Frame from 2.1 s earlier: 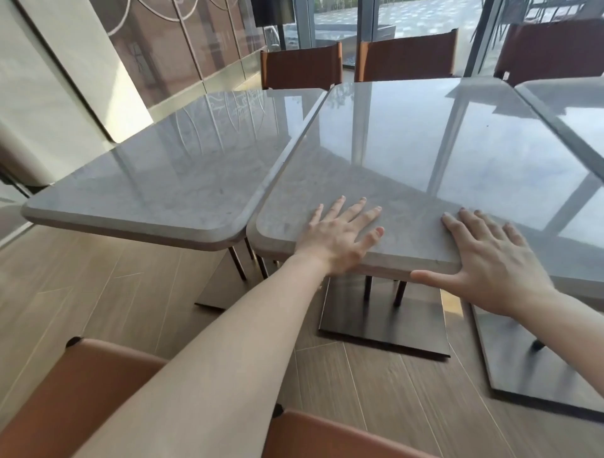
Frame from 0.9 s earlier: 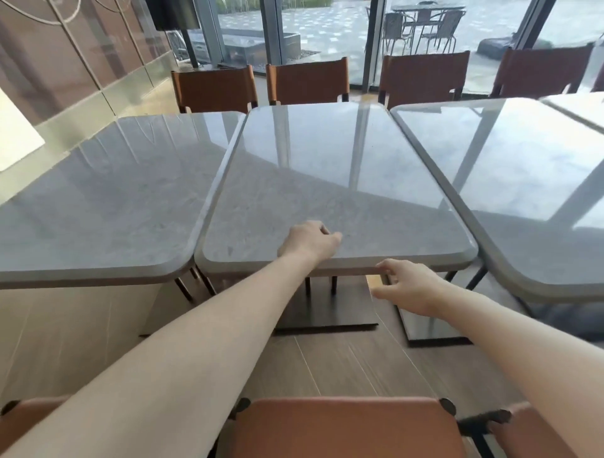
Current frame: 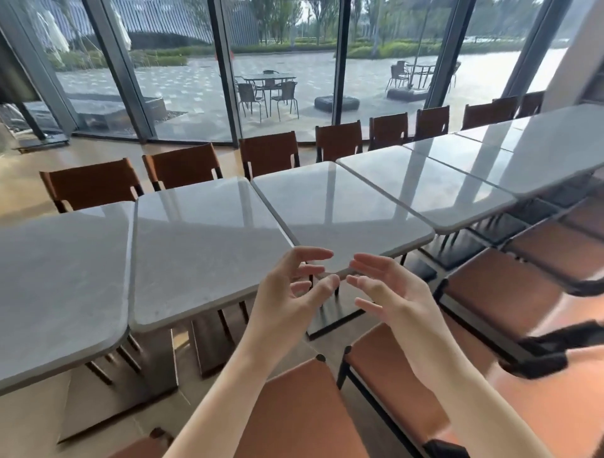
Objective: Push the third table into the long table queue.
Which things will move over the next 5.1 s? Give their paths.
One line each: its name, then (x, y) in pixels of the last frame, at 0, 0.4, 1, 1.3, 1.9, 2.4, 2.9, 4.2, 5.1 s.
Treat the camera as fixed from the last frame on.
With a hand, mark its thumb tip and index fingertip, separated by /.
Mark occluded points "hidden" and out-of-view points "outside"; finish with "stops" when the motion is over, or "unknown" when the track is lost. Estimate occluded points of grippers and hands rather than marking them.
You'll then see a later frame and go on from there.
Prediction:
left hand: (335, 276)/(335, 256) (451, 317)/(457, 296) outside outside outside (545, 221)/(546, 220) (450, 227)/(446, 226) (378, 265)/(365, 241) (378, 264)/(363, 240)
right hand: (359, 278)/(353, 257) (505, 310)/(493, 283) outside outside outside (573, 219)/(562, 215) (480, 224)/(470, 219) (393, 256)/(380, 236) (394, 258)/(380, 233)

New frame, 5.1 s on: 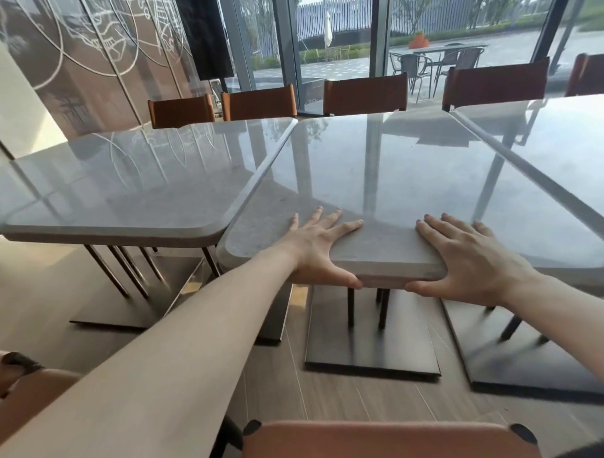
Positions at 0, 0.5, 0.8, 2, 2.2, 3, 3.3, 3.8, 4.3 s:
grey stone-top table: (396, 179) (395, 175) (395, 175) (395, 173) (394, 175) (390, 175) (389, 175) (389, 174) (385, 171)
left hand: (360, 284)/(362, 220) (360, 284)/(362, 219) (360, 283)/(362, 218) (359, 283)/(362, 219) (360, 283)/(362, 219) (359, 281)/(362, 218) (358, 279)/(361, 217) (359, 277)/(360, 215) (358, 266)/(360, 210)
right hand: (408, 286)/(418, 219) (407, 282)/(414, 216) (407, 280)/(413, 214) (406, 281)/(413, 216) (406, 280)/(412, 217) (406, 279)/(410, 217) (406, 278)/(410, 216) (405, 275)/(409, 214) (402, 263)/(406, 209)

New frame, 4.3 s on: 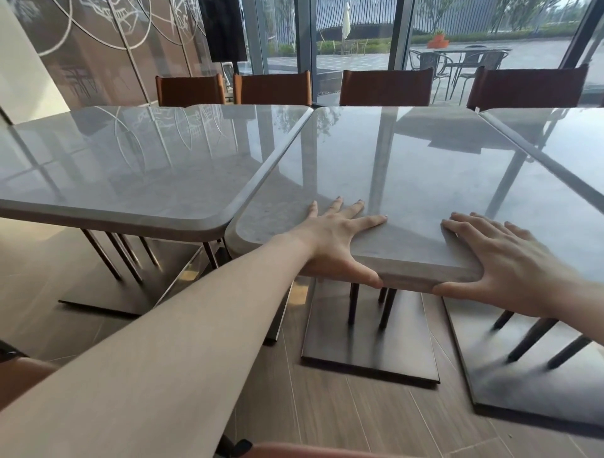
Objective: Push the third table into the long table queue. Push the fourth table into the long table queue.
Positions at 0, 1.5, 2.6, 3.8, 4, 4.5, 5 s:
grey stone-top table: (417, 172) (417, 160) (449, 138) hidden hidden hidden hidden
left hand: (381, 282)/(386, 215) (380, 259)/(384, 200) (373, 267)/(361, 209) unknown
right hand: (441, 287)/(441, 218) (431, 260)/(435, 205) (421, 258)/(453, 205) unknown

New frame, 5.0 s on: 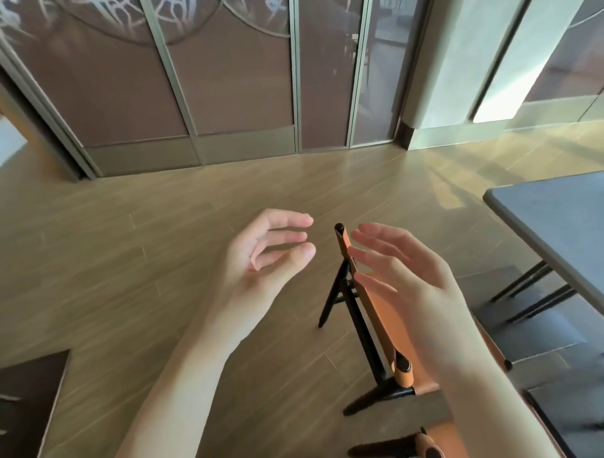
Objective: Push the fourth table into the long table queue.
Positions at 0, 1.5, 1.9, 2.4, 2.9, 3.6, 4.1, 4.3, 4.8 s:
left hand: (310, 249)/(314, 227) (241, 43)/(243, 34) (279, 16)/(282, 8) (316, 15)/(319, 11) outside outside (542, 0)/outside (559, 2)/(575, 3) outside
right hand: (367, 252)/(359, 229) (263, 49)/(265, 40) (293, 17)/(294, 10) (328, 18)/(330, 12) (377, 9)/(378, 3) (478, 3)/outside (551, 10)/(558, 5) (569, 13)/(577, 9) outside

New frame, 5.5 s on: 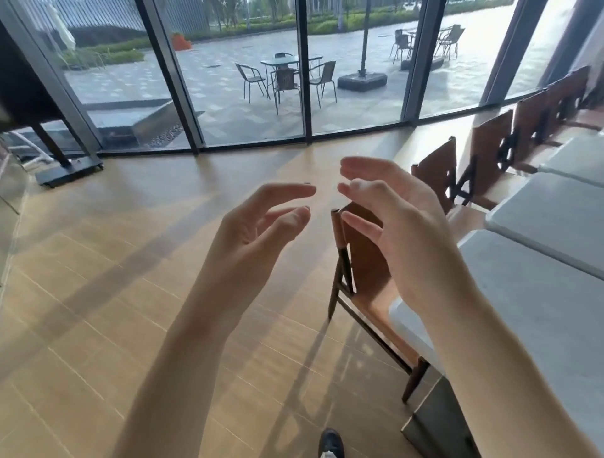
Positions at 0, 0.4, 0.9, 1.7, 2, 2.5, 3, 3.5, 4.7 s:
left hand: (309, 208)/(319, 187) (405, 112)/(417, 99) (389, 92)/(399, 88) (331, 73)/(338, 69) (344, 65)/(349, 63) (384, 53)/(389, 51) (411, 51)/(416, 50) (448, 51)/(452, 50) (561, 82)/(564, 81)
right hand: (352, 184)/(340, 163) (421, 103)/(417, 90) (395, 94)/(393, 85) (336, 72)/(340, 67) (349, 66)/(352, 61) (387, 55)/(388, 50) (413, 53)/(415, 49) (450, 52)/(454, 48) (559, 81)/(568, 80)

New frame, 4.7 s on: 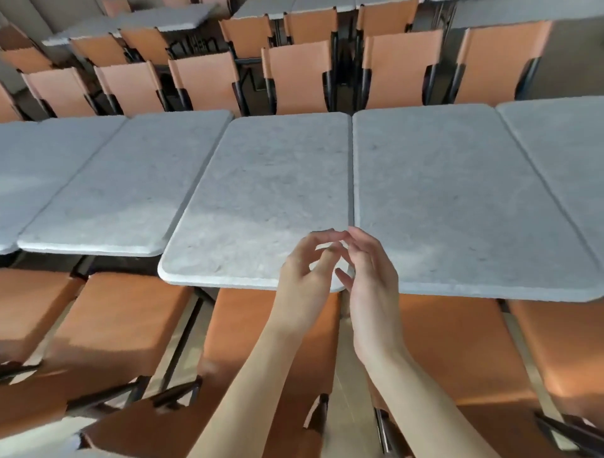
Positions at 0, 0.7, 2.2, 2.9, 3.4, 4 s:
grey stone-top table: (271, 189) (271, 189) (263, 202) (258, 203) stops
left hand: (334, 246)/(350, 236) (301, 251)/(311, 235) (234, 292)/(239, 252) (235, 293)/(241, 255) (232, 294)/(241, 255) (235, 289)/(243, 252)
right hand: (352, 246)/(342, 228) (357, 294)/(377, 296) (273, 290)/(294, 255) (273, 289)/(289, 249) stops

